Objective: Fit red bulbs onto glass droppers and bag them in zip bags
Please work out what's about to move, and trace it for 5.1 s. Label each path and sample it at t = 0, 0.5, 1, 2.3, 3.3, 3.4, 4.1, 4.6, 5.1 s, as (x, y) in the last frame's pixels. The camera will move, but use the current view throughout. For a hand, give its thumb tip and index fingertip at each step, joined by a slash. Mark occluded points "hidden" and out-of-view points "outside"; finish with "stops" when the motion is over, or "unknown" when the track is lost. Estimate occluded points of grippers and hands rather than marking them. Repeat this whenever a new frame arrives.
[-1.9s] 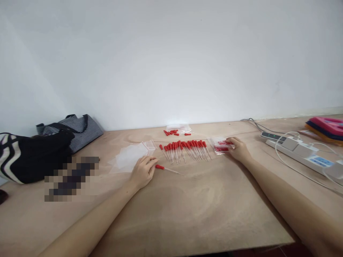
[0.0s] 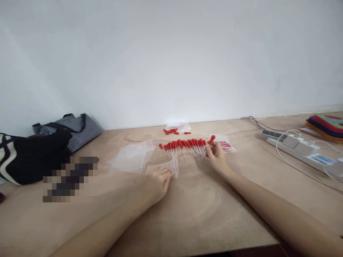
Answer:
clear zip bag: (162, 170) (171, 173) (174, 176) stops
glass dropper with red bulb: (208, 147) (203, 157) (188, 167) (176, 180) (176, 180) (176, 180) (176, 180) hidden hidden
glass dropper with red bulb: hidden hidden hidden (206, 148) (203, 148) (207, 156) (188, 172) (177, 178) hidden
left hand: (169, 174)/(172, 175) (178, 185)/(176, 164) (181, 190)/(180, 166) (177, 189)/(181, 174) stops
right hand: (206, 147)/(208, 145) (203, 152)/(209, 144) (194, 160)/(192, 157) (188, 168)/(191, 168) (198, 147)/(202, 146) (202, 154)/(208, 146) (191, 172)/(196, 169) (187, 176)/(190, 177) (198, 145)/(199, 144)

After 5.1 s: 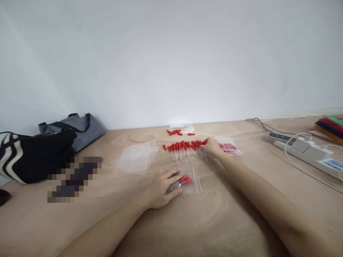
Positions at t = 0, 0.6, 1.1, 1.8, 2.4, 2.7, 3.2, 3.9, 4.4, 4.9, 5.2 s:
glass dropper with red bulb: (208, 149) (203, 146) (209, 161) (192, 178) (185, 187) (182, 187) (182, 187) (182, 187) hidden hidden hidden
glass dropper with red bulb: hidden hidden hidden hidden hidden (208, 149) (208, 149) (208, 161) (191, 170) (184, 175) (181, 176)
left hand: (181, 191)/(185, 177) (181, 192)/(185, 177) (181, 190)/(184, 176) (181, 192)/(184, 175) (181, 193)/(184, 174) (181, 193)/(184, 174) (181, 194)/(184, 176) (181, 189)/(182, 173) (180, 190)/(181, 169) stops
right hand: (202, 147)/(203, 145) (200, 144)/(205, 138) (210, 159)/(212, 150) (199, 170)/(204, 171) (193, 187)/(193, 185) (193, 176)/(195, 176) (209, 149)/(208, 146) (208, 156)/(212, 152) (194, 165)/(195, 166) (189, 169)/(192, 170) (188, 175)/(187, 179)

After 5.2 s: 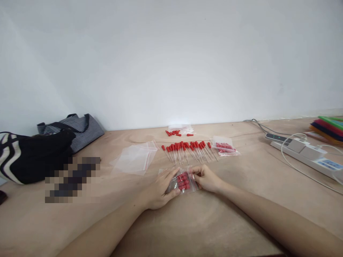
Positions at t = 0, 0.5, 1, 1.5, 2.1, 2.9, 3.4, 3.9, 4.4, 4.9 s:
glass dropper with red bulb: (211, 150) (211, 150) (211, 151) (208, 162) (205, 164) (193, 170) (183, 177) hidden hidden hidden
left hand: (179, 191)/(180, 169) (177, 192)/(182, 175) stops
right hand: (187, 175)/(186, 179) (215, 152)/(215, 150) (210, 159)/(211, 142) (205, 162)/(212, 151) (204, 161)/(213, 158) (196, 166)/(197, 168) (189, 174)/(191, 177) (186, 172)/(190, 172) (187, 174)/(190, 176) (185, 180)/(189, 179)

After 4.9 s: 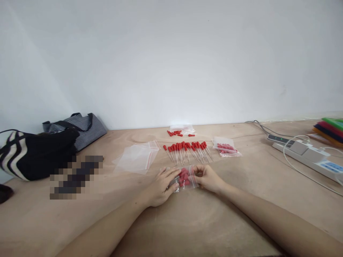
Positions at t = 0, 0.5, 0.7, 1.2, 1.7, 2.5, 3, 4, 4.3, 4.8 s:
clear zip bag: (181, 178) (180, 179) (180, 180) (179, 178) (178, 181) (178, 181) (173, 183) (162, 169) stops
left hand: (178, 184)/(182, 172) (179, 187)/(183, 171) (180, 187)/(183, 171) (177, 181)/(182, 170) (174, 187)/(178, 172) (177, 188)/(181, 171) (168, 191)/(177, 179) (154, 179)/(155, 182) (153, 177)/(153, 181) (161, 178)/(161, 180)
right hand: (186, 179)/(190, 178) (187, 183)/(191, 178) (186, 177)/(188, 178) (185, 183)/(185, 178) (192, 178)/(186, 177) (186, 181)/(183, 182) (196, 173)/(193, 171) (176, 179)/(173, 172) (175, 173)/(174, 173) (174, 172)/(175, 173)

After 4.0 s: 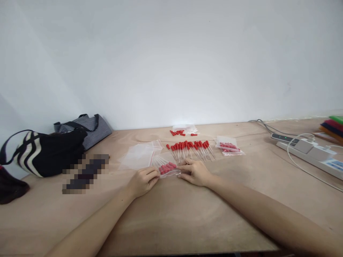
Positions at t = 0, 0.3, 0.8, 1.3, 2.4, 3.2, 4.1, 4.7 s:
clear zip bag: (166, 166) (165, 165) (166, 165) (167, 165) (167, 164) (169, 164) (178, 165) (224, 143)
left hand: (158, 176)/(159, 179) (157, 174)/(157, 178) (165, 175)/(165, 177) (167, 173)/(170, 173) (165, 173)/(166, 173) (162, 173)/(165, 175) (150, 162)/(150, 158) (153, 165)/(151, 161)
right hand: (180, 176)/(176, 169) (178, 171)/(178, 170) (178, 170)/(179, 171) (175, 172)/(176, 172) (173, 171)/(174, 173) (175, 171)/(176, 172) (191, 162)/(192, 166) (227, 143)/(224, 142)

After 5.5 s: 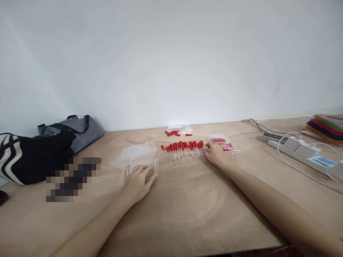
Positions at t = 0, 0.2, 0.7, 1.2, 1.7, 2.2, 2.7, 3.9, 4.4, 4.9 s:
clear zip bag: (140, 171) (141, 171) (156, 187) (167, 183) (167, 181) (166, 180) (167, 179) (177, 178) stops
glass dropper with red bulb: (205, 149) (205, 148) (203, 149) (202, 156) (196, 162) (180, 177) (177, 181) (182, 183) stops
left hand: (155, 173)/(154, 168) (155, 175)/(154, 165) (173, 208)/(174, 177) (182, 200)/(179, 165) (180, 198)/(176, 165) (180, 194)/(176, 165) (180, 194)/(176, 165) (169, 194)/(172, 174) (169, 196)/(174, 178) (172, 188)/(179, 177)
right hand: (207, 149)/(206, 146) (205, 149)/(205, 148) (204, 149)/(201, 149) (200, 155)/(206, 140) (194, 159)/(200, 152) (187, 170)/(187, 168) (185, 177)/(185, 174) (193, 179)/(193, 179) (198, 160)/(199, 162) unknown

